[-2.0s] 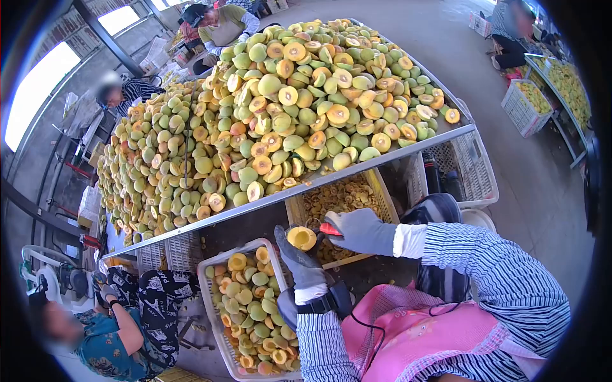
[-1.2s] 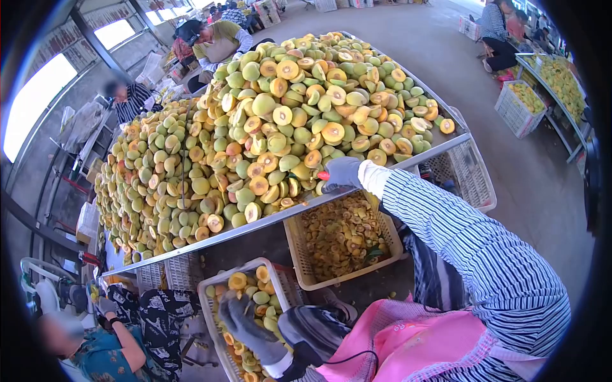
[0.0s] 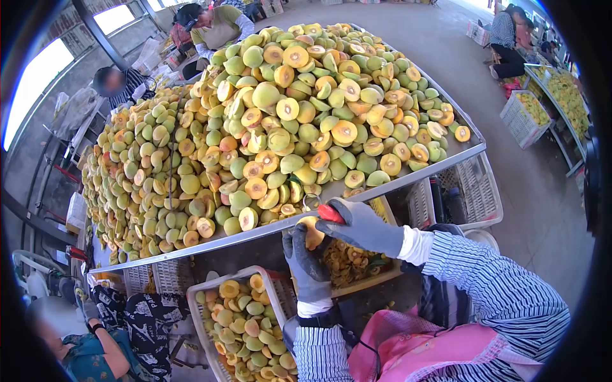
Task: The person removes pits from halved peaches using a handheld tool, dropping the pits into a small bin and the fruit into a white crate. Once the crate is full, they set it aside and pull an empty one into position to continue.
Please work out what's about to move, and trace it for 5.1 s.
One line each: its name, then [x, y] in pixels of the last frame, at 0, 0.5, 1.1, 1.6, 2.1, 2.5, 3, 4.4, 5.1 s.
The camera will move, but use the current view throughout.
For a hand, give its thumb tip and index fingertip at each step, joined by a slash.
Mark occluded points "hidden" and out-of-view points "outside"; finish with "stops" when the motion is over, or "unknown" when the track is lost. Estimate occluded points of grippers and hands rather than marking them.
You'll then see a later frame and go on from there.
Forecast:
red-handled pitting tool: [326, 212] [313, 255] [333, 263] [336, 243] [334, 309] [367, 256] [366, 258] stops
orange peach half: [310, 232] [293, 250] [313, 254] [323, 260] [308, 329] [311, 347] [227, 368] hidden hidden
left hand: [311, 234]/[303, 225] [269, 247]/[282, 237] [295, 237]/[314, 245] [319, 266]/[309, 246] [312, 333]/[301, 315] [308, 353]/[299, 336] [230, 369]/[222, 368] [219, 331]/[199, 330] [228, 325]/[214, 321]
right hand: [319, 231]/[326, 219] [310, 267]/[318, 256] [333, 274]/[346, 265] [329, 260]/[328, 258] [342, 314]/[337, 299] [372, 267]/[373, 250] [368, 268]/[367, 254] [369, 269]/[366, 260] [364, 264]/[363, 259]

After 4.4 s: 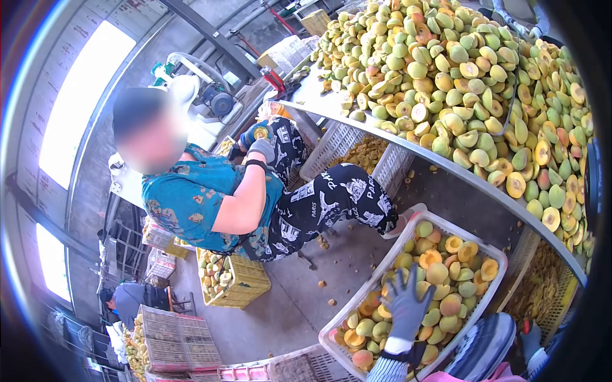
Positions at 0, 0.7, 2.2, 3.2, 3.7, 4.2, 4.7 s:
left hand: [431, 287]/[411, 266] [436, 285]/[424, 268] [430, 303]/[423, 289] [397, 327]/[374, 310] [344, 337]/[331, 328] [366, 333]/[342, 324] [418, 323]/[418, 311]

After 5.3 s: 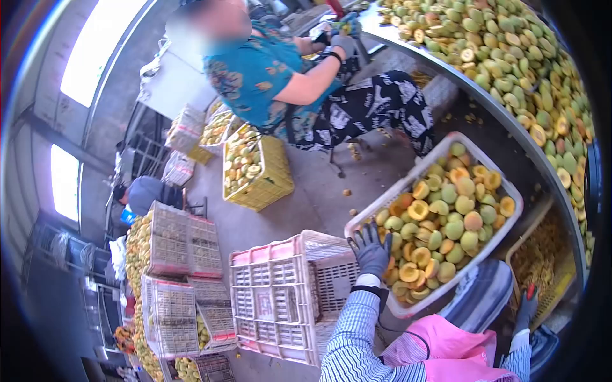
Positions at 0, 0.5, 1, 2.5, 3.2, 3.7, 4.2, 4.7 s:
red-handled pitting tool: [531, 290] [528, 290] hidden [576, 246] hidden [572, 284] hidden hidden
orange peach half: hidden hidden hidden [576, 227] hidden [571, 248] [574, 264] hidden
left hand: [390, 236]/[371, 221] [410, 250]/[391, 229] [525, 221]/[521, 192] [577, 199]/[578, 210] unknown

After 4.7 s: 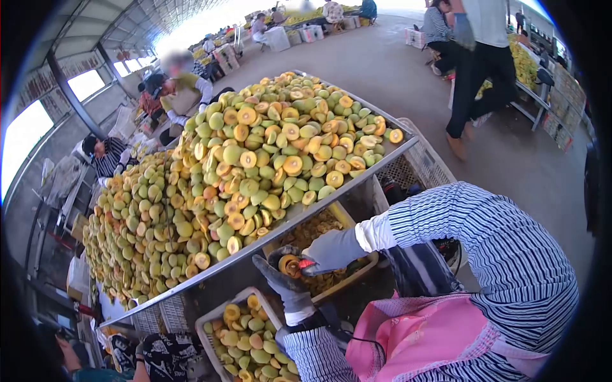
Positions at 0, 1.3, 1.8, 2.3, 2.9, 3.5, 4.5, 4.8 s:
red-handled pitting tool: [305, 264] [306, 237] [291, 280] [332, 244] [321, 201] [286, 187] [295, 236] [302, 288]
orange peach half: [290, 265] [284, 268] [271, 299] [283, 333] hidden hidden hidden hidden
large golden peach half: [293, 164] [293, 164] [293, 164] [293, 164] [293, 164] [292, 163] [282, 256] [281, 287]
left hand: [252, 260]/[285, 251] [260, 267]/[275, 255] [281, 293]/[261, 287] [266, 335]/[265, 326] outside [256, 347]/[255, 338] [265, 261]/[274, 245] [255, 293]/[268, 273]
right hand: [307, 276]/[316, 263] [303, 248]/[303, 232] [295, 287]/[287, 273] [331, 252]/[331, 239] [318, 211]/[320, 200] [293, 183]/[290, 181] [292, 252]/[288, 238] [303, 300]/[304, 282]

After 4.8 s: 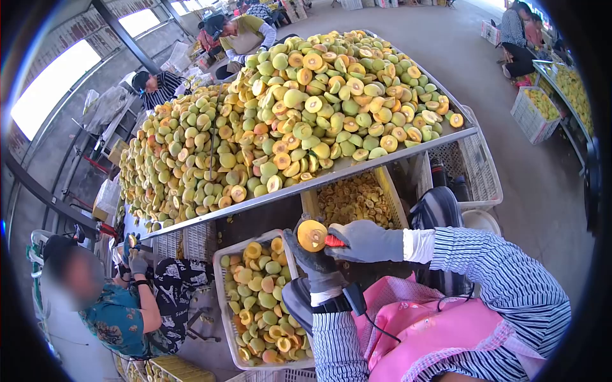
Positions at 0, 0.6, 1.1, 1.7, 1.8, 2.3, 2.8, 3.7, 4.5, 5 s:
red-handled pitting tool: [332, 241] [352, 260] [360, 206] [353, 210] [364, 211] [322, 243] [341, 232] [344, 239] [354, 212] [370, 227]
large golden peach half: [312, 235] [324, 244] [328, 208] [332, 243] [322, 249] [321, 262] [320, 251] [319, 230] [329, 213] [235, 310]
left hand: [285, 235]/[303, 217] [314, 236]/[314, 225] [306, 187]/[331, 197] [331, 233]/[331, 233] [301, 242]/[317, 237] [307, 254]/[310, 239] [333, 251]/[316, 241] [316, 228]/[305, 224] [326, 210]/[318, 203] [229, 309]/[223, 298]
right hand: [330, 253]/[336, 236] [337, 260]/[349, 272] [365, 215]/[367, 202] [362, 215]/[363, 207] [369, 217]/[372, 208] [321, 259]/[320, 235] [333, 248]/[342, 232] [339, 242]/[348, 254] [363, 216]/[364, 205] [371, 237]/[375, 220]

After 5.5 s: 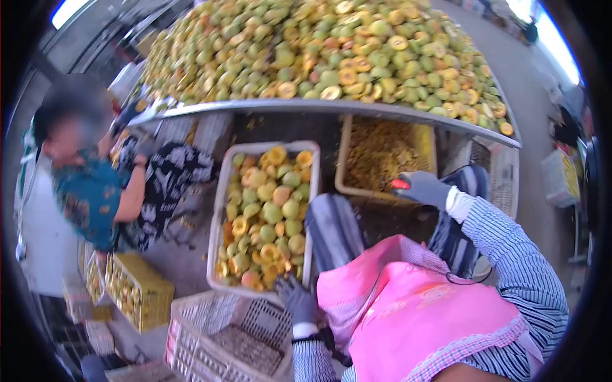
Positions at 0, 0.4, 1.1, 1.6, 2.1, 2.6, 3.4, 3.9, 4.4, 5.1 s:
red-handled pitting tool: [400, 184] [440, 87] [437, 77] [402, 107] [386, 116] [384, 117] [400, 127] [388, 117] [397, 130] [402, 138]
pale yellow peach half: hidden hidden [427, 82] [378, 96] [371, 111] [371, 107] [380, 104] [379, 106] [378, 107] [382, 119]
left hand: [311, 281]/[285, 274] [291, 280]/[281, 270] [393, 99]/[390, 94] [392, 102]/[378, 94] [359, 97]/[364, 96] [359, 96]/[362, 91] [387, 96]/[375, 99] [363, 92]/[376, 95] [377, 96]/[372, 98] [372, 91]/[385, 116]
right hand: [396, 193]/[404, 184] [436, 95]/[443, 86] [431, 84]/[433, 83] [397, 111]/[399, 104] [382, 118]/[390, 122] [381, 116]/[383, 132] [394, 107]/[398, 137] [386, 115]/[389, 136] [390, 112]/[394, 139] [391, 122]/[397, 146]

